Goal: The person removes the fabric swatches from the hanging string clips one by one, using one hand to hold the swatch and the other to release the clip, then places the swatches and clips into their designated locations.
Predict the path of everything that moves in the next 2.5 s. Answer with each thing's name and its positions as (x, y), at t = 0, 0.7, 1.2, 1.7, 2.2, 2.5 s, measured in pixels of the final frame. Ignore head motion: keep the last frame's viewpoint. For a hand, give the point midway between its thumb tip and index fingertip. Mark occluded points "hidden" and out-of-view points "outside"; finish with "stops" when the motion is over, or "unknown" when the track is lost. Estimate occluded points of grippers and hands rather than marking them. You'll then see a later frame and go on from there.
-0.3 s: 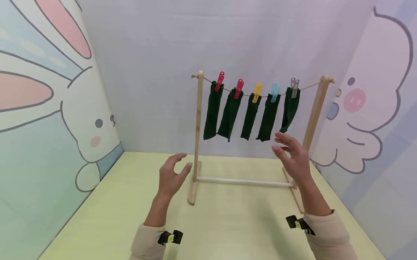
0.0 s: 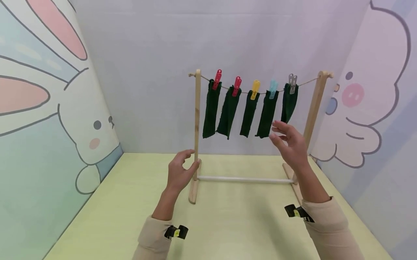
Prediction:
left hand: (196, 157) (205, 143) (207, 137) (210, 127) (209, 118) (210, 119)
right hand: (276, 129) (264, 103) (253, 91) (241, 81) (233, 75) (223, 73)

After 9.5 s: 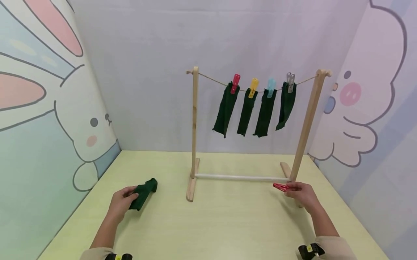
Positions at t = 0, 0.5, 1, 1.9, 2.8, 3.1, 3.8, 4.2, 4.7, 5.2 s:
dark green fabric swatch: (143, 194) (137, 202) (137, 206) (129, 212) stops
left hand: (134, 194) (127, 204) (127, 214) (121, 210) (135, 189) (142, 185) (155, 172) (163, 166) (173, 158) (185, 151)
right hand: (289, 193) (290, 195) (290, 198) (291, 194) (290, 173) (288, 164) (277, 148) (269, 141) (262, 130) (258, 119)

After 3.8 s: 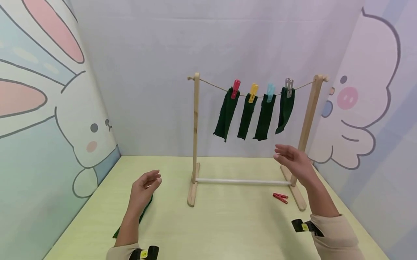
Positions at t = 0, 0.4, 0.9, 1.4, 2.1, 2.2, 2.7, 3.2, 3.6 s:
left hand: (157, 177) (165, 170) (175, 162) (187, 155) (201, 145) (203, 144) (211, 137) (215, 130) (220, 128)
right hand: (278, 152) (269, 144) (262, 134) (258, 123) (255, 105) (255, 103) (252, 94) (246, 85) (242, 85)

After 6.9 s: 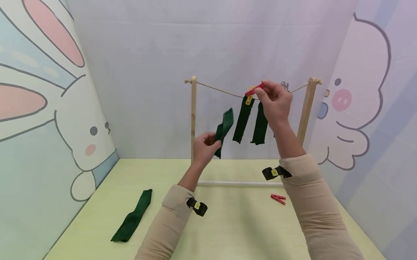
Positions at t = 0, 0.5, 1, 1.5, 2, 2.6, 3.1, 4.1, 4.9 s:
dark green fabric swatch: (223, 131) (212, 149) (203, 162) (193, 170) (184, 176) (174, 180) (170, 181) (162, 200) (164, 206)
red plastic clip: (254, 90) (257, 109) (258, 129) (260, 142) (262, 154) (266, 163) (267, 167) (270, 185) (274, 193)
left hand: (220, 139) (212, 147) (201, 160) (189, 168) (179, 174) (170, 178) (166, 179) (156, 201) (155, 211)
right hand: (261, 83) (264, 104) (266, 126) (267, 140) (270, 151) (274, 160) (275, 165) (277, 188) (283, 196)

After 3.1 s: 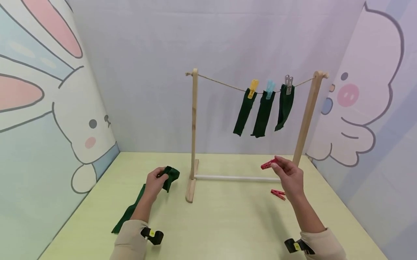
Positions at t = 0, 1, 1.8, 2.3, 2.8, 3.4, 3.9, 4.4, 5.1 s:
dark green fabric swatch: (170, 176) (162, 195) (163, 201) (162, 204) (163, 206) stops
red plastic clip: (269, 164) (271, 182) (275, 190) (280, 197) (283, 203) stops
left hand: (166, 174) (156, 195) (155, 206) (152, 212) (155, 216) (152, 215) (157, 202) (169, 189) (181, 173)
right hand: (276, 162) (278, 184) (284, 192) (287, 200) (292, 207) (294, 209) (295, 197) (297, 184) (300, 170)

